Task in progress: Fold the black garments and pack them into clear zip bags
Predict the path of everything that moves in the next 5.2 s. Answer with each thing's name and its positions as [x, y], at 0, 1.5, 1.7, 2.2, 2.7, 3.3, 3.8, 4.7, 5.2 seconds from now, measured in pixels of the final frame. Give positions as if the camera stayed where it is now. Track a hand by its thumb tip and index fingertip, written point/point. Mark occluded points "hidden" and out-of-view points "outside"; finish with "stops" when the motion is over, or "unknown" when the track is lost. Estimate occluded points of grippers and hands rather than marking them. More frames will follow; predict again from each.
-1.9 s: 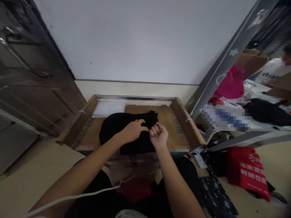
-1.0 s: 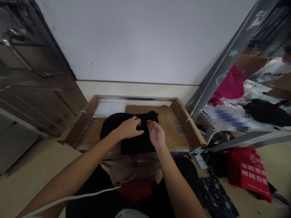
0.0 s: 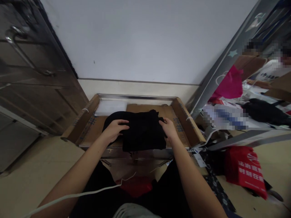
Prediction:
black garment: [143, 126] [144, 130] [144, 126] [144, 124] [141, 123] [136, 123] stops
left hand: [131, 128]/[130, 122] [132, 138]/[133, 139] [131, 121]/[130, 123] [141, 118]/[141, 116] [127, 121]/[130, 116] [113, 113]/[116, 112] [107, 114]/[108, 113] [111, 115]/[113, 115] [111, 121]/[111, 121]
right hand: [158, 121]/[159, 120] [163, 139]/[160, 139] [161, 122]/[159, 121] [153, 109]/[153, 105] [151, 119]/[151, 114] [161, 114]/[160, 113] [162, 117]/[160, 117] [160, 115]/[159, 115] [160, 116]/[159, 115]

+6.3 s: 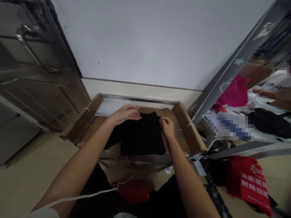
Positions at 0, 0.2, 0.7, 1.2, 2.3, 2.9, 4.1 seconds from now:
left hand: [139, 111]/[139, 110] [128, 112]/[125, 110] [131, 113]/[131, 111] [128, 110]/[131, 105] [119, 132]/[123, 134] [129, 125]/[131, 118] [120, 133]/[127, 119]
right hand: [162, 121]/[161, 119] [161, 120]/[160, 119] [156, 116]/[157, 110] [157, 111]/[157, 109] [168, 142]/[161, 138] [141, 134]/[141, 122] [155, 141]/[154, 144]

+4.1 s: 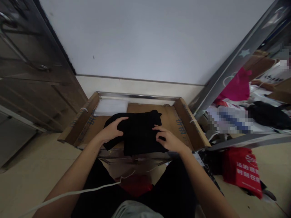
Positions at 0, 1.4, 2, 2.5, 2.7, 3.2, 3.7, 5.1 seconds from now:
black garment: [141, 130] [153, 128] [153, 129] [153, 122] [151, 124] [151, 120] [149, 123] [150, 124]
left hand: [122, 133]/[128, 118] [166, 129]/[164, 129] [153, 124]/[148, 124] [147, 112]/[147, 112] [150, 118]/[144, 108] [152, 129]/[153, 125] [132, 114]/[137, 112] [109, 99]/[108, 96]
right hand: [158, 139]/[157, 142] [170, 126]/[170, 126] [164, 127]/[162, 126] [171, 115]/[161, 119] [163, 113]/[149, 118] [151, 117]/[150, 118] [152, 120]/[150, 119] [151, 121]/[149, 120]

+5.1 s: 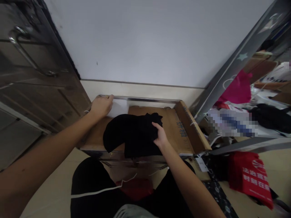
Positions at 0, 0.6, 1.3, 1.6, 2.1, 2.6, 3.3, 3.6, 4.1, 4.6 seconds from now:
black garment: [150, 127] [151, 128] [155, 132] [154, 131] [153, 130] [154, 130] [152, 127] [149, 123] [145, 125] [143, 125]
clear zip bag with printed logo: [116, 108] [145, 113] [144, 119] [140, 125] [140, 128] [146, 122] [149, 123] [149, 124] [141, 126] [142, 126]
left hand: [110, 102]/[110, 99] [138, 118]/[135, 119] [144, 126]/[143, 127] [140, 129]/[141, 128] [144, 128]/[143, 128] [147, 129]/[148, 128] [153, 132]/[155, 135] [145, 118]/[146, 118] [139, 118]/[141, 117] [142, 129]/[142, 128]
right hand: [151, 123]/[149, 122] [150, 128]/[152, 123] [156, 130]/[157, 127] [155, 131]/[156, 126] [150, 130]/[150, 127] [149, 129]/[149, 126] [150, 121]/[151, 121] [148, 125]/[146, 122] [152, 132]/[156, 115] [155, 120]/[155, 122]

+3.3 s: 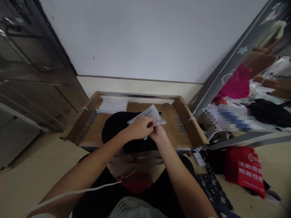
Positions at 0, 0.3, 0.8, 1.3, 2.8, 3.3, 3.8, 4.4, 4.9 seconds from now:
black garment: [151, 123] [148, 118] [144, 120] [142, 120] [135, 126] [133, 125] [136, 125] [140, 125] [139, 126]
clear zip bag with printed logo: [147, 119] [147, 119] [140, 121] [141, 122] [141, 123] [138, 124] [134, 109] [139, 124] [138, 126]
left hand: [152, 128]/[154, 130] [143, 113]/[145, 114] [138, 114]/[139, 113] [140, 124]/[141, 123] unknown
right hand: [149, 117]/[149, 117] [147, 120]/[144, 117] [150, 127]/[155, 111] [153, 116]/[153, 117] [136, 118]/[130, 116] [135, 118]/[132, 119] [155, 112]/[152, 112] [148, 121]/[141, 114] [140, 122]/[139, 114]

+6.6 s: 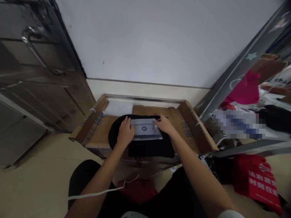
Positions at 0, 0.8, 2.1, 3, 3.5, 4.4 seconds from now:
clear zip bag with printed logo: [145, 129] [181, 121] [182, 124] stops
black garment: [145, 144] [145, 144] [146, 132] [142, 129] [150, 130] [149, 129]
left hand: [133, 124]/[132, 118] [133, 123]/[132, 119] [133, 127]/[132, 120] [113, 130]/[113, 130] [138, 122]/[137, 125] [139, 118]/[136, 118]
right hand: [154, 121]/[156, 115] [193, 124]/[193, 124] [163, 118]/[162, 114] [161, 118]/[160, 110] [164, 118]/[162, 114] [165, 115]/[165, 114]

